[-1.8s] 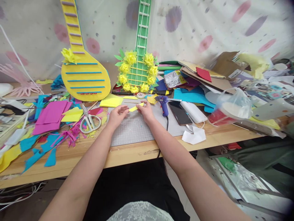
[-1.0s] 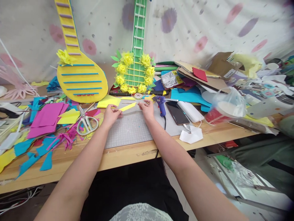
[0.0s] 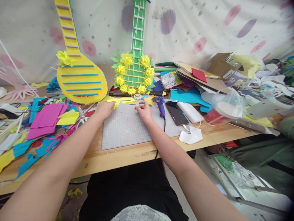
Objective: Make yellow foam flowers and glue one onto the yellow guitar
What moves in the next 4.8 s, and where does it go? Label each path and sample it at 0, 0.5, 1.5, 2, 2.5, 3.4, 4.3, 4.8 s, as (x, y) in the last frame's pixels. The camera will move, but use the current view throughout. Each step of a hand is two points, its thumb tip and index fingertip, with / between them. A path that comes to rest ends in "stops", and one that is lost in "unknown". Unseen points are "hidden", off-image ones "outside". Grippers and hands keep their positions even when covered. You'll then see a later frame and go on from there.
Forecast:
small yellow foam sheet: (113, 102) (110, 102) (124, 112) (125, 112) (125, 112) (125, 112) (122, 112) (120, 112)
thin white stick: (139, 106) (139, 106) (133, 110) hidden hidden hidden hidden hidden
left hand: (112, 107)/(114, 103) (107, 100)/(108, 96) (117, 114)/(116, 109) (118, 111)/(114, 103) (118, 111)/(113, 104) (122, 112)/(120, 111) (124, 113)/(119, 111) (114, 114)/(116, 109)
right hand: (136, 106)/(139, 104) (135, 106)/(138, 104) (132, 112)/(133, 107) (133, 111)/(133, 106) (133, 110)/(134, 107) (128, 110)/(132, 109) (128, 112)/(123, 109) (128, 113)/(124, 110)

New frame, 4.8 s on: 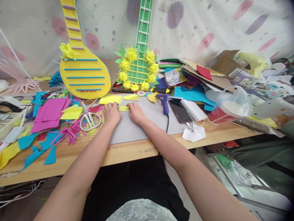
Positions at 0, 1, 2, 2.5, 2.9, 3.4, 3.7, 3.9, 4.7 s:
left hand: (117, 110)/(119, 105) (124, 110)/(124, 108) (126, 108)/(120, 101) (124, 108)/(119, 102) (124, 111)/(120, 103) (123, 111)/(124, 111) stops
right hand: (131, 109)/(127, 106) (132, 110)/(127, 105) (134, 107)/(129, 107) (131, 109)/(126, 109) (128, 113)/(127, 113) (128, 110)/(129, 111) stops

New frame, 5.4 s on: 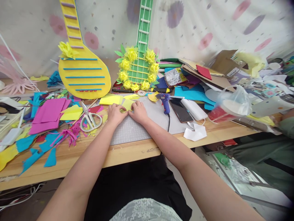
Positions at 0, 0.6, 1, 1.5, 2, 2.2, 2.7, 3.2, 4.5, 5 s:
left hand: (127, 112)/(126, 110) (128, 111)/(125, 110) (117, 113)/(123, 109) (125, 112)/(126, 111) (127, 114)/(128, 109) (129, 113)/(128, 110) (124, 114)/(127, 107) (128, 110)/(128, 110) stops
right hand: (130, 110)/(131, 109) (131, 110)/(131, 107) (133, 110)/(132, 106) (135, 110)/(130, 111) (136, 109)/(132, 105) (134, 111)/(130, 110) (128, 112)/(130, 109) (133, 107)/(131, 107) (131, 110)/(130, 108) (130, 110)/(130, 108)

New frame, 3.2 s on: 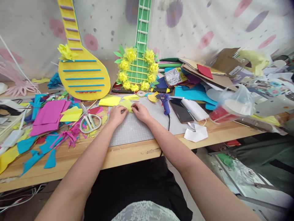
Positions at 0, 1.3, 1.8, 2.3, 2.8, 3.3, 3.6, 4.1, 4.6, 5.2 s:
left hand: (128, 111)/(128, 111) (125, 110)/(125, 111) (126, 110)/(125, 112) (126, 110)/(125, 111) (126, 110)/(126, 110) (130, 111)/(127, 110) (130, 112)/(127, 110) (121, 112)/(127, 109) (127, 111)/(128, 109) (121, 112)/(125, 107)
right hand: (133, 108)/(131, 108) (130, 111)/(130, 109) (130, 111)/(130, 109) (130, 112)/(130, 109) (132, 111)/(129, 109) (134, 110)/(130, 108) (133, 111)/(130, 109) (134, 111)/(129, 109) (143, 105)/(140, 101) (137, 108)/(135, 103)

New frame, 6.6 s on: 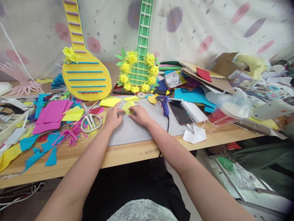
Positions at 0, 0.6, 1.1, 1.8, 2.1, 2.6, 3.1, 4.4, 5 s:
left hand: (120, 115)/(122, 102) (122, 117)/(126, 102) (122, 119)/(128, 108) (123, 120)/(129, 109) (123, 119)/(127, 108) (124, 118)/(130, 114) (125, 117)/(131, 115) (124, 116)/(130, 116) (122, 115)/(126, 106)
right hand: (130, 115)/(129, 110) (132, 112)/(127, 109) (135, 115)/(128, 113) (133, 113)/(129, 108) (132, 112)/(130, 108) (132, 112)/(131, 108) (133, 111)/(131, 108) (139, 110)/(134, 105) (136, 113)/(133, 106)

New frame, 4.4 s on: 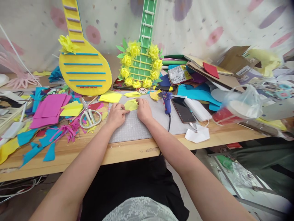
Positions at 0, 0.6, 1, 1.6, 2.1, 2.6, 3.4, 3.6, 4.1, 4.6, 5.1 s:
left hand: (124, 112)/(131, 112) (122, 111)/(126, 102) (125, 113)/(130, 111) (128, 112)/(131, 111) (130, 114)/(132, 111) (131, 116)/(136, 112) (131, 116)/(135, 114) (130, 117)/(134, 111) (126, 111)/(131, 103) (129, 107)/(129, 99) (128, 105)/(125, 96)
right hand: (140, 107)/(135, 101) (137, 109)/(134, 102) (136, 109)/(132, 102) (133, 107)/(131, 103) (133, 107)/(131, 104) (133, 107)/(131, 104) (138, 104)/(137, 99) (135, 105)/(136, 100) (135, 107)/(132, 102) (133, 108)/(132, 103) (131, 105)/(132, 102)

